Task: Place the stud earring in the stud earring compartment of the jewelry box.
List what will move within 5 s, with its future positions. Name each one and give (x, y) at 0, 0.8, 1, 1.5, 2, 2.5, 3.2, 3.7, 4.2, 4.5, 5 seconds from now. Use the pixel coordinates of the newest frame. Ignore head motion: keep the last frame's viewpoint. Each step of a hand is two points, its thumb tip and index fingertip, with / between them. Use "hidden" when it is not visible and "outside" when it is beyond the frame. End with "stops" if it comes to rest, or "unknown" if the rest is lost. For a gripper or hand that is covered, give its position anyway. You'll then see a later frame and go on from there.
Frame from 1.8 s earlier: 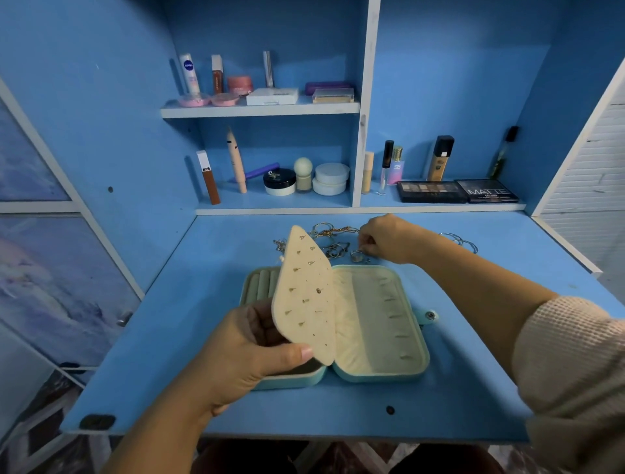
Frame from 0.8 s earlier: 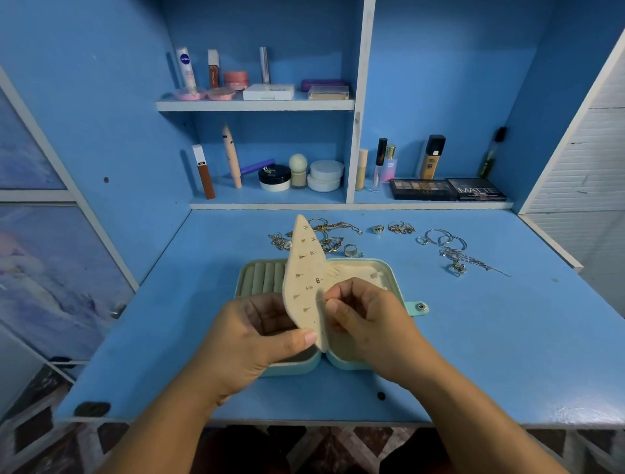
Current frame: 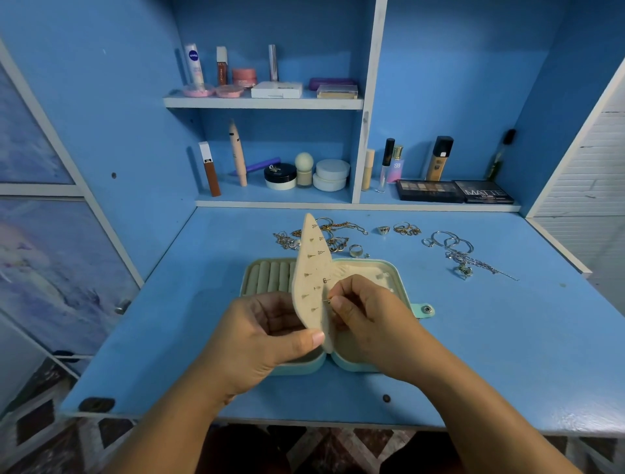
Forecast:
left hand: (322, 345)/(316, 313) (317, 344)/(319, 314) (324, 347)/(318, 313) (323, 337)/(320, 310) (332, 332)/(329, 304) (336, 328)/(334, 301) (338, 341)/(331, 304) (356, 349)/(360, 334) (360, 343)/(361, 342) (367, 350)/(361, 343) (365, 345)/(356, 326)
right hand: (331, 295)/(328, 305) (327, 299)/(326, 298) (330, 306)/(327, 304) (318, 292)/(317, 283) (323, 289)/(323, 287) (334, 290)/(326, 285) (332, 302)/(331, 302) (412, 287)/(399, 305) (415, 301)/(412, 318) (415, 303)/(411, 319) (440, 293)/(439, 300)

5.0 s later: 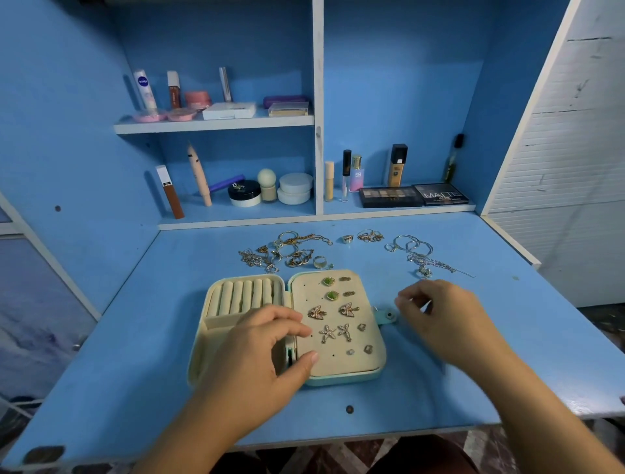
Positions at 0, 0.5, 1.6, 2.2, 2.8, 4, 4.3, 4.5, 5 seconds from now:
left hand: (322, 359)/(315, 339) (317, 356)/(310, 333) (303, 358)/(309, 340) (302, 354)/(311, 339) stops
right hand: (397, 297)/(397, 305) (389, 256)/(388, 236) (337, 261)/(338, 261) (366, 260)/(371, 263) (365, 256)/(358, 252) (381, 264)/(369, 257) (365, 270)/(354, 269) (361, 270)/(356, 269) (363, 279)/(353, 279)

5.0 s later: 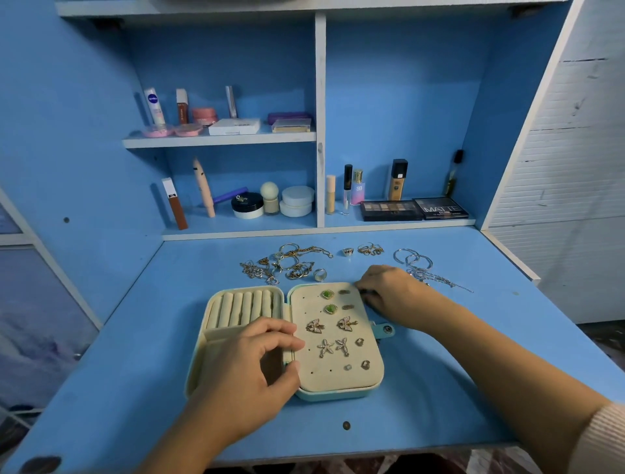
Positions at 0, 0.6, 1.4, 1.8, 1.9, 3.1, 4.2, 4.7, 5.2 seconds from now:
small stud earring: hidden hidden (354, 295) (345, 298) (340, 316) (311, 340) (317, 351) (325, 360) (321, 357)
left hand: (299, 366)/(306, 350) (297, 366)/(304, 350) (287, 365)/(294, 352) (295, 364)/(301, 351) (305, 363)/(308, 351) (310, 345)/(310, 341) (314, 352)/(317, 350) (326, 359)/(327, 360) (316, 366)/(325, 352)
right hand: (362, 293)/(352, 293) (379, 299)/(367, 308) (355, 294)/(352, 292) (351, 295)/(346, 295) (343, 310)/(341, 310) (312, 337)/(325, 324) (358, 268)/(351, 283) (366, 292)/(345, 293) (362, 305)/(349, 297)

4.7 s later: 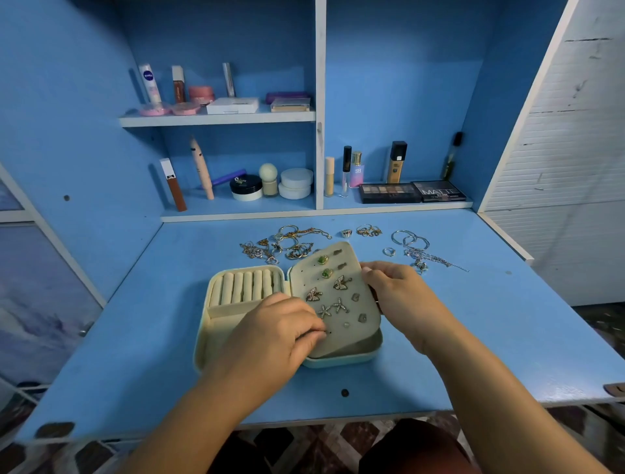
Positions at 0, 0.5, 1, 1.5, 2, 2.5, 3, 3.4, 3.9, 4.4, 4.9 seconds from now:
teal jewelry box with hinged earring panel: (290, 314) (288, 315) (287, 320) (289, 318) (286, 318) (282, 318) (278, 319) stops
left hand: (326, 331)/(327, 333) (317, 337)/(325, 325) (308, 343)/(295, 338) (273, 344)/(269, 321) (268, 353)/(272, 323) (270, 351)/(276, 321) (272, 351)/(279, 323) (272, 351)/(277, 317) (274, 348)/(280, 313) stops
right hand: (365, 269)/(344, 271) (361, 281)/(349, 273) (300, 304)/(295, 314) (394, 258)/(392, 273) (362, 257)/(354, 265) (276, 325)/(275, 329) (276, 329)/(271, 332) (277, 324)/(273, 332) (277, 321)/(273, 328) (276, 327)/(274, 330) (279, 316)/(271, 321)

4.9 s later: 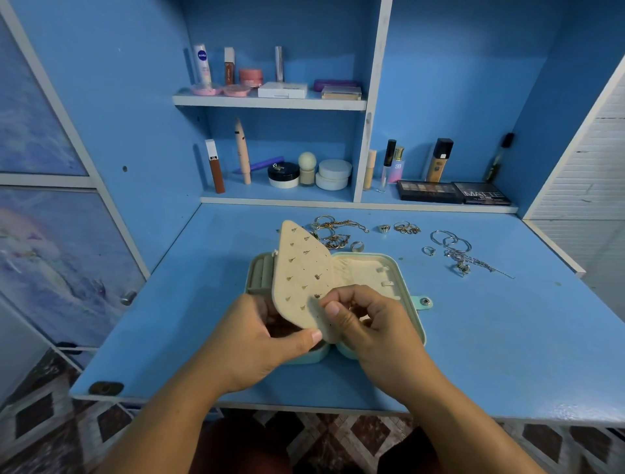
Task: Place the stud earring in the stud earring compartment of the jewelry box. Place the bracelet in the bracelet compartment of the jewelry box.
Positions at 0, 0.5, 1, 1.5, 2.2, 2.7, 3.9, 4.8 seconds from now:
teal jewelry box with hinged earring panel: (331, 305) (330, 305) (330, 305) (331, 304) (334, 304) (336, 301) (358, 312) (370, 311)
left hand: (322, 332)/(329, 303) (318, 336)/(325, 308) (317, 334)/(325, 305) (321, 334)/(326, 312) (339, 330)/(332, 314) (390, 329)/(364, 318) (312, 283)/(293, 258) (292, 240)/(295, 235)
right hand: (326, 303)/(319, 307) (328, 306)/(319, 313) (327, 312)/(323, 317) (322, 314)/(320, 317) (333, 313)/(331, 314) (400, 294)/(387, 306) (425, 293)/(433, 286) (389, 246)/(392, 243)

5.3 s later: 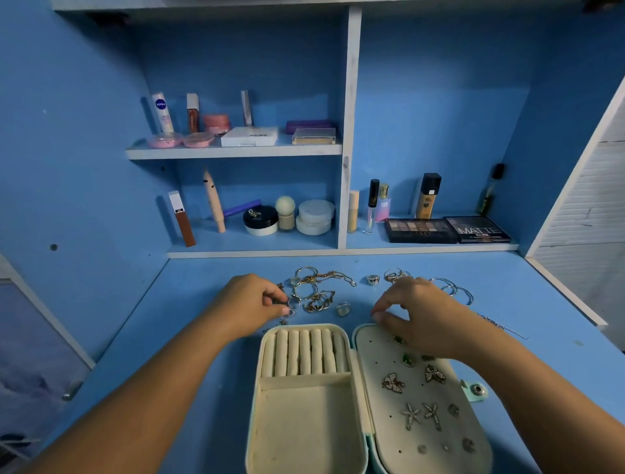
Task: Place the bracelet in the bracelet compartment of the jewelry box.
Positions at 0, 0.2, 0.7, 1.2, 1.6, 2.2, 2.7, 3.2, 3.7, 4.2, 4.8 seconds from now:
thin silver hoop bracelet: (305, 289) (305, 289) (305, 289) (305, 289) (305, 289) (312, 287) (321, 283) (336, 307) (353, 329) (362, 326) (353, 343)
small silver dangling jewelry piece: (287, 314) (286, 313) (282, 306) (270, 322) (270, 322) (270, 322) (270, 322) (270, 322) (270, 322) (270, 322) hidden
left hand: (290, 309)/(289, 298) (286, 302)/(292, 297) (278, 294)/(280, 296) (278, 290)/(277, 296) (318, 289)/(322, 280) (318, 286)/(319, 289) (316, 271)/(323, 274) (339, 291)/(343, 291) (354, 316)/(359, 314) (350, 337)/(365, 304) (323, 341)/(333, 340)
right hand: (375, 312)/(367, 314) (367, 317)/(358, 318) (370, 326)/(358, 319) (369, 328)/(359, 321) (369, 327)/(360, 321) (368, 337)/(356, 313) (375, 371)/(361, 326) (371, 348)/(363, 322) (362, 327)/(366, 340) (376, 326)/(376, 340) (364, 339)/(368, 352)

